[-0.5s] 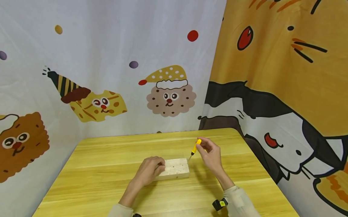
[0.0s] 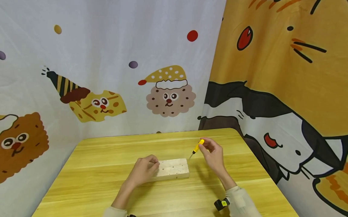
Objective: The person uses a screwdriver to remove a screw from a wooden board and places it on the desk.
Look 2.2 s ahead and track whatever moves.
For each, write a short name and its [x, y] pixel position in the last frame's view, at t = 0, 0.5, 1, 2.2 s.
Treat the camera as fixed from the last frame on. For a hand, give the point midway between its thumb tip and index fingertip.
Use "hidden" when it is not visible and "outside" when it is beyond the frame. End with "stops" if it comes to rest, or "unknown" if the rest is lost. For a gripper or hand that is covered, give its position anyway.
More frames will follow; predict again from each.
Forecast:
left hand: [160, 165] [147, 163] [137, 164] [132, 170]
right hand: [200, 142] [202, 144] [203, 145] [205, 157]

